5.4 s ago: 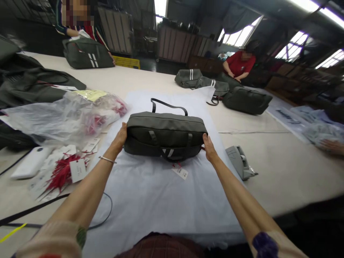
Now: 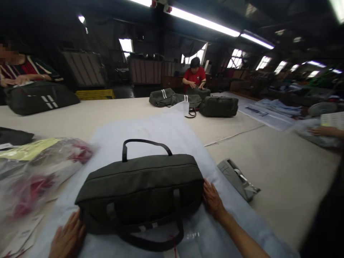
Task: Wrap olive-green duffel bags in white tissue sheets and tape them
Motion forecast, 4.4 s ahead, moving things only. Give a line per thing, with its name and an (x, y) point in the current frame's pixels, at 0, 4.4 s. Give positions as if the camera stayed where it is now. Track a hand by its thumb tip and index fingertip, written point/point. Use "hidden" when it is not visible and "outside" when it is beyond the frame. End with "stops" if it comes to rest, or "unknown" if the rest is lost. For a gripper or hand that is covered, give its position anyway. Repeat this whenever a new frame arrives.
olive-green duffel bag with white stripes: (141, 195) (152, 184)

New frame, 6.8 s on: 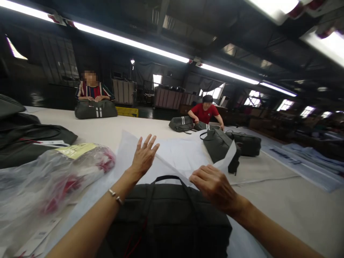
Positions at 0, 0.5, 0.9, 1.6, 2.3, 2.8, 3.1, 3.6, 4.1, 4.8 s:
white tissue sheet: (172, 165) (162, 213) (160, 220) (139, 218) (169, 220) (171, 226) (187, 220) (184, 223) outside outside
left hand: (151, 154)/(159, 147) (106, 211)/(114, 218) (98, 218)/(118, 208) (2, 251)/(22, 248) (198, 227)/(207, 210) (196, 234)/(206, 211) (196, 238)/(208, 215) (197, 238)/(208, 214) (198, 231)/(206, 208) (202, 232)/(205, 204)
right hand: (194, 177)/(192, 183) (214, 241)/(203, 243) (206, 249)/(201, 257) (219, 257)/outside outside (295, 222)/(277, 220) (250, 194)/(251, 201) (258, 196)/(260, 202) outside unknown

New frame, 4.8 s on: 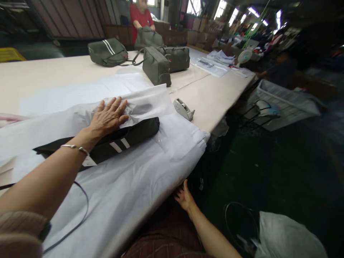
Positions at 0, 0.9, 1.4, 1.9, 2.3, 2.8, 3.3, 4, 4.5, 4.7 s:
white tissue sheet: (116, 158) (117, 157) (115, 138) (108, 125) (98, 130) (72, 141) (71, 137) (106, 125) (116, 119) (114, 118)
left hand: (127, 116)/(126, 102) (126, 118)/(126, 105) (126, 118)/(129, 114) unknown
right hand: (185, 179)/(177, 181) (186, 177)/(186, 170) (123, 103)/(128, 108) (118, 86)/(121, 89) (132, 97)/(129, 95) (131, 93)/(129, 90) (126, 92)/(126, 90) (156, 96)/(157, 93) (165, 92)/(164, 98) (166, 86)/(168, 94)

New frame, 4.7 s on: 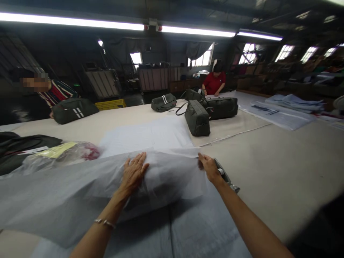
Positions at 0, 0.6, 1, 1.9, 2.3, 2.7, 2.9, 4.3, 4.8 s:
right hand: (198, 153)/(200, 161) (198, 186)/(197, 183) (197, 169)/(199, 156) (191, 152)/(188, 141) (197, 158)/(195, 158) (193, 173)/(189, 171) (192, 177)/(189, 172) unknown

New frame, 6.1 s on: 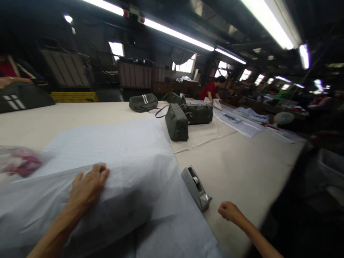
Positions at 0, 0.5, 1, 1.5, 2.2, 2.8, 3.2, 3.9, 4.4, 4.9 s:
white tissue sheet: (91, 208) (99, 198) (103, 180) (78, 198) (26, 234) outside outside outside outside outside
piece of clear tape: (217, 210) (124, 163) (117, 171) (119, 178) hidden hidden hidden hidden hidden hidden
left hand: (106, 171)/(110, 170) (109, 173)/(110, 168) (110, 181)/(106, 164) unknown
right hand: (218, 210)/(223, 214) (123, 161)/(127, 162) (117, 170)/(118, 166) (120, 164)/(115, 163) (83, 177)/(86, 169) (71, 195)/(70, 174) (9, 236)/outside (10, 211)/(21, 188) outside outside

